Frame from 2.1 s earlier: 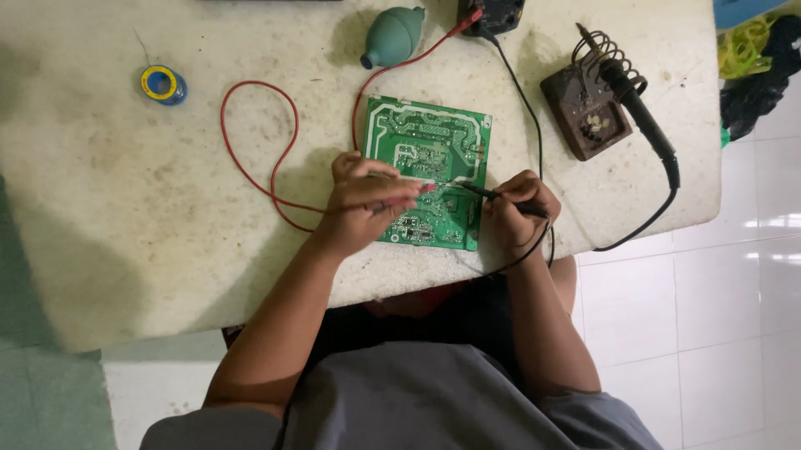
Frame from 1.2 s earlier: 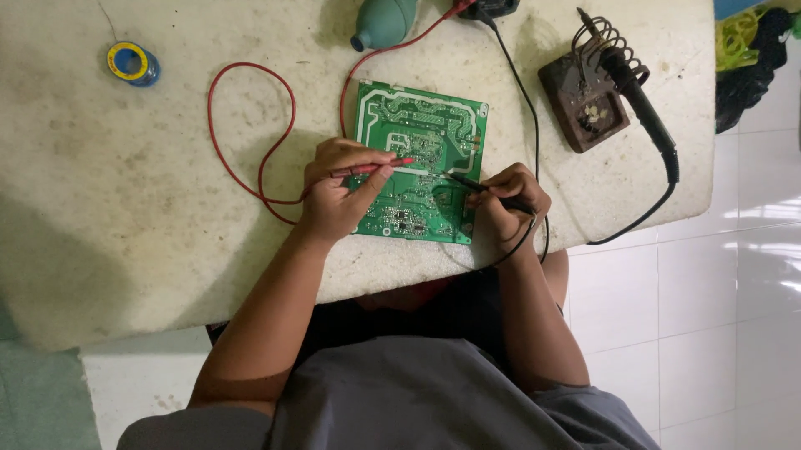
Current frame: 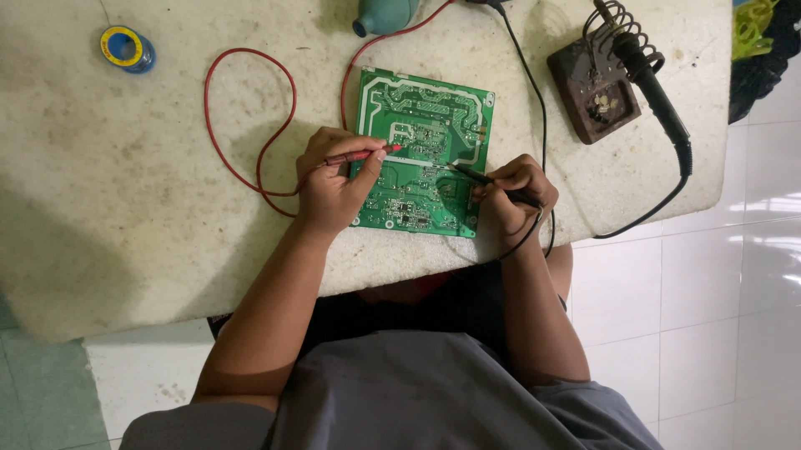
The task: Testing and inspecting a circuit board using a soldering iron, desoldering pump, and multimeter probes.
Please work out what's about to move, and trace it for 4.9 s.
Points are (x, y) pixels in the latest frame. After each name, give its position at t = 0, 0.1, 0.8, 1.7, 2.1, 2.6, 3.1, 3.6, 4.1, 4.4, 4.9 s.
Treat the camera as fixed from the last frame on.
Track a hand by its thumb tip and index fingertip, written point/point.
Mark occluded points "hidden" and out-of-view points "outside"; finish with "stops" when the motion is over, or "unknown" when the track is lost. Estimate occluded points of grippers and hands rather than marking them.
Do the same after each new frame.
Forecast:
red multimeter probe: (362, 155) (363, 154) (363, 155) (363, 154) (364, 154) (343, 153) stops
left hand: (380, 148)/(379, 143) (381, 148)/(379, 143) (381, 148)/(380, 145) (381, 147)/(379, 144) (382, 148)/(380, 143) (364, 143)/(363, 141) stops

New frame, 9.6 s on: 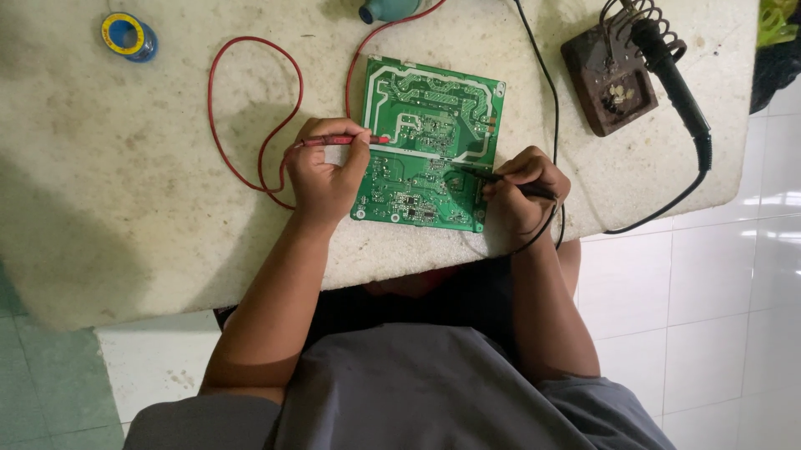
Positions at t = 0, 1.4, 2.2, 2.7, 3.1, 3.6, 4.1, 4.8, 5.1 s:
red multimeter probe: (345, 140) (395, 178) stops
black multimeter probe: (506, 181) (505, 182) (505, 182) (506, 181) (506, 180) (504, 201) (497, 199) stops
left hand: (368, 137)/(367, 137) (421, 179)/(423, 173) (420, 176)/(420, 172) stops
right hand: (495, 180)/(507, 192) (493, 181)/(505, 189) (491, 182)/(505, 190) (493, 180)/(504, 188) (493, 182)/(505, 188) (489, 199)/(507, 209) (481, 202)/(495, 208) stops

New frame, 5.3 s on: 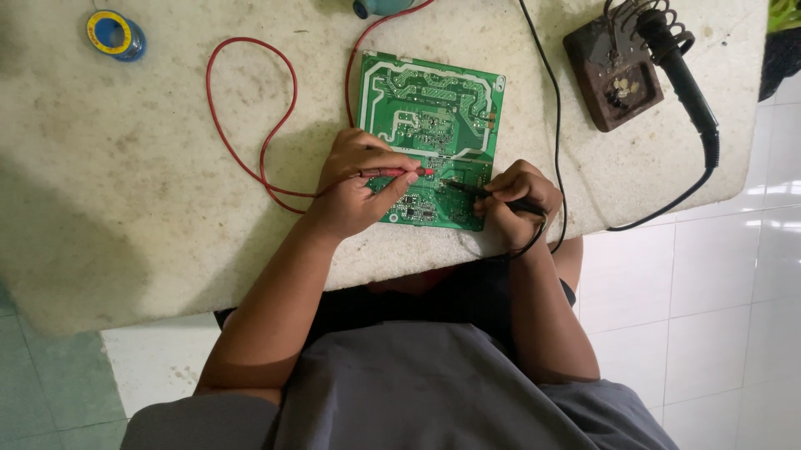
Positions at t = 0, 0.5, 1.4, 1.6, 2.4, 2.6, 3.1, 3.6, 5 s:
red multimeter probe: (390, 172) (377, 162) (447, 67) (451, 69) (460, 68) (459, 72) stops
black multimeter probe: (498, 198) (531, 182) (541, 114) stops
left hand: (417, 173)/(415, 169) (401, 161)/(398, 155) (473, 69)/(480, 57) (474, 74)/(479, 58) (484, 74)/(489, 60) (483, 80)/(489, 61) (483, 79)/(488, 63) stops
right hand: (484, 198)/(496, 206) (533, 185)/(545, 180) (523, 110)/(541, 119) (522, 112)/(541, 121) (529, 113)/(542, 125) stops

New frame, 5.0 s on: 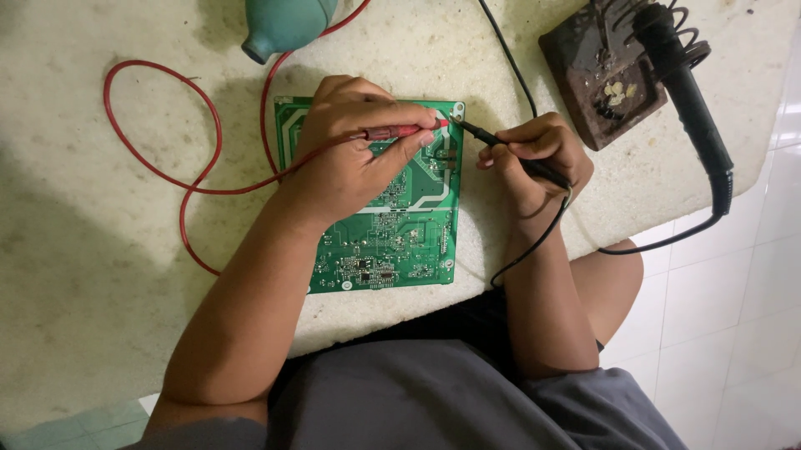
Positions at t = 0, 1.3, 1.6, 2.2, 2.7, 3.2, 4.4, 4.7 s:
red multimeter probe: (399, 131) (399, 131) (384, 125) (375, 125) (376, 126) (376, 126) (364, 120) (362, 121)
left hand: (434, 135)/(435, 120) (432, 134)/(434, 120) (419, 121)/(421, 118) (410, 122)/(409, 117) (410, 121)/(411, 119) (410, 119)/(411, 119) (399, 110)/(400, 110) (398, 112)/(397, 115)

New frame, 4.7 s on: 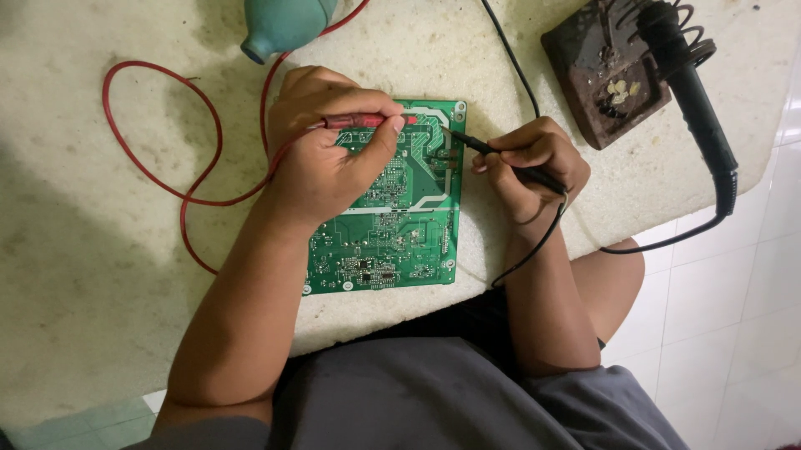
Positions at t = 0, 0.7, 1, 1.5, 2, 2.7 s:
black multimeter probe: (508, 161) (508, 161) (508, 161) (495, 152) (487, 153) (487, 153)
right hand: (491, 151)/(511, 171) (492, 150)/(510, 171) (492, 150)/(509, 168) (485, 153)/(498, 163) (479, 154)/(490, 165) (479, 153)/(490, 166)

